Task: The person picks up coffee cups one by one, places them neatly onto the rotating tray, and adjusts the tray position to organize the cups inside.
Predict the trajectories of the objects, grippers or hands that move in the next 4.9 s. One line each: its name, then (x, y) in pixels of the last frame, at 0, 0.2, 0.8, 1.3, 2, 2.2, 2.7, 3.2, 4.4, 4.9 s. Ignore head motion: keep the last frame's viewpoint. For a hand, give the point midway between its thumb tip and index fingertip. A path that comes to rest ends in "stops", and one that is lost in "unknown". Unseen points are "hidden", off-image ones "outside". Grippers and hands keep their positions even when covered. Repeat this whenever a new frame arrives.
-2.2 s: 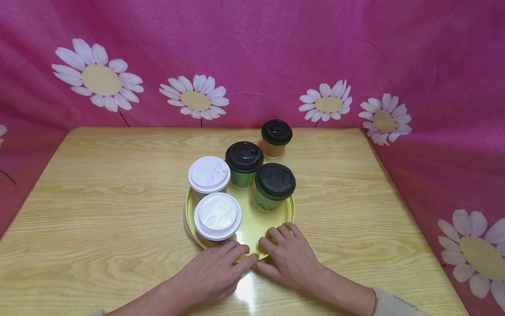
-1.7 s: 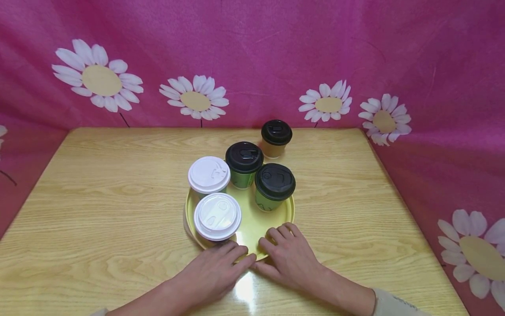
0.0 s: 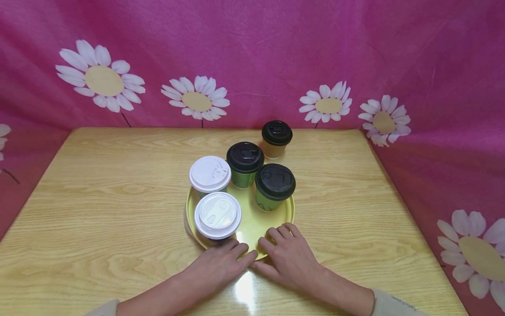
right hand: (263, 252) (263, 251) (264, 252) (270, 238) (305, 176) (310, 164) (298, 154) (293, 152) (284, 145) (281, 142)

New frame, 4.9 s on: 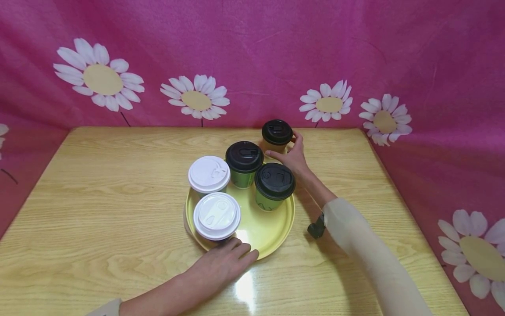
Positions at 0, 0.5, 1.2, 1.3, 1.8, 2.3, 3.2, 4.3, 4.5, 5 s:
brown paper coffee cup with black lid: (276, 138) (276, 138) (276, 137) (276, 138) (276, 138) (276, 138) (276, 139) (282, 145) (285, 147) (294, 149)
right hand: (281, 141) (279, 140) (279, 138) (278, 137) (278, 140) (278, 139) (278, 141) (284, 147) (287, 148) (295, 150)

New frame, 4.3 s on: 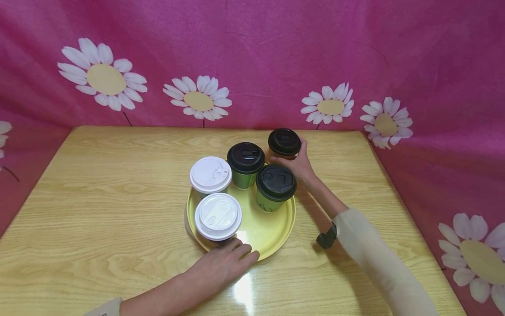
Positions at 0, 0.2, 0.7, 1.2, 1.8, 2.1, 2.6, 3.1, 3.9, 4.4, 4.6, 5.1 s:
brown paper coffee cup with black lid: (283, 147) (287, 148) (295, 151) (301, 153) (308, 154) (310, 157) (314, 158) (320, 164) (324, 177) (320, 187) (320, 190) (319, 199)
right hand: (285, 148) (289, 149) (297, 152) (302, 153) (309, 153) (311, 156) (315, 158) (319, 163) (323, 176) (321, 186) (322, 189) (318, 198)

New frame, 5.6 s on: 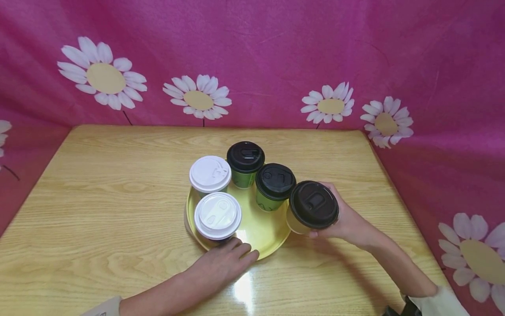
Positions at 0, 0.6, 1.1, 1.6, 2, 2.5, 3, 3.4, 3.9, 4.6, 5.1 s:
brown paper coffee cup with black lid: (312, 208) (296, 221) (285, 223) (280, 222) (277, 223) (273, 225) (270, 225) (269, 224) (266, 223) stops
left hand: (250, 252) (250, 252) (249, 252) (250, 252) (251, 253) (256, 258) (261, 242) (264, 235) (266, 232) stops
right hand: (312, 208) (298, 218) (287, 220) (282, 220) (280, 220) (276, 222) (273, 224) (270, 224) (268, 223) stops

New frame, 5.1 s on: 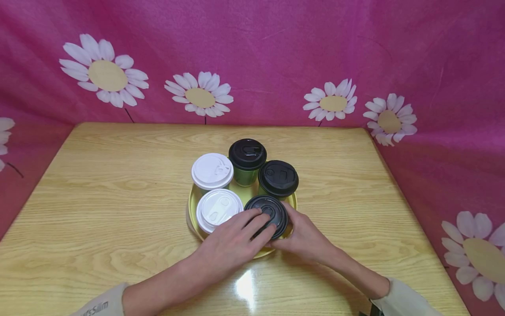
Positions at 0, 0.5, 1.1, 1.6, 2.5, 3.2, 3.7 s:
left hand: (269, 227) (268, 227) (267, 227) (268, 228) (267, 229) (261, 217) (229, 184)
right hand: (268, 220) (268, 221) (271, 223) (272, 223) (299, 213) (310, 204) (316, 190)

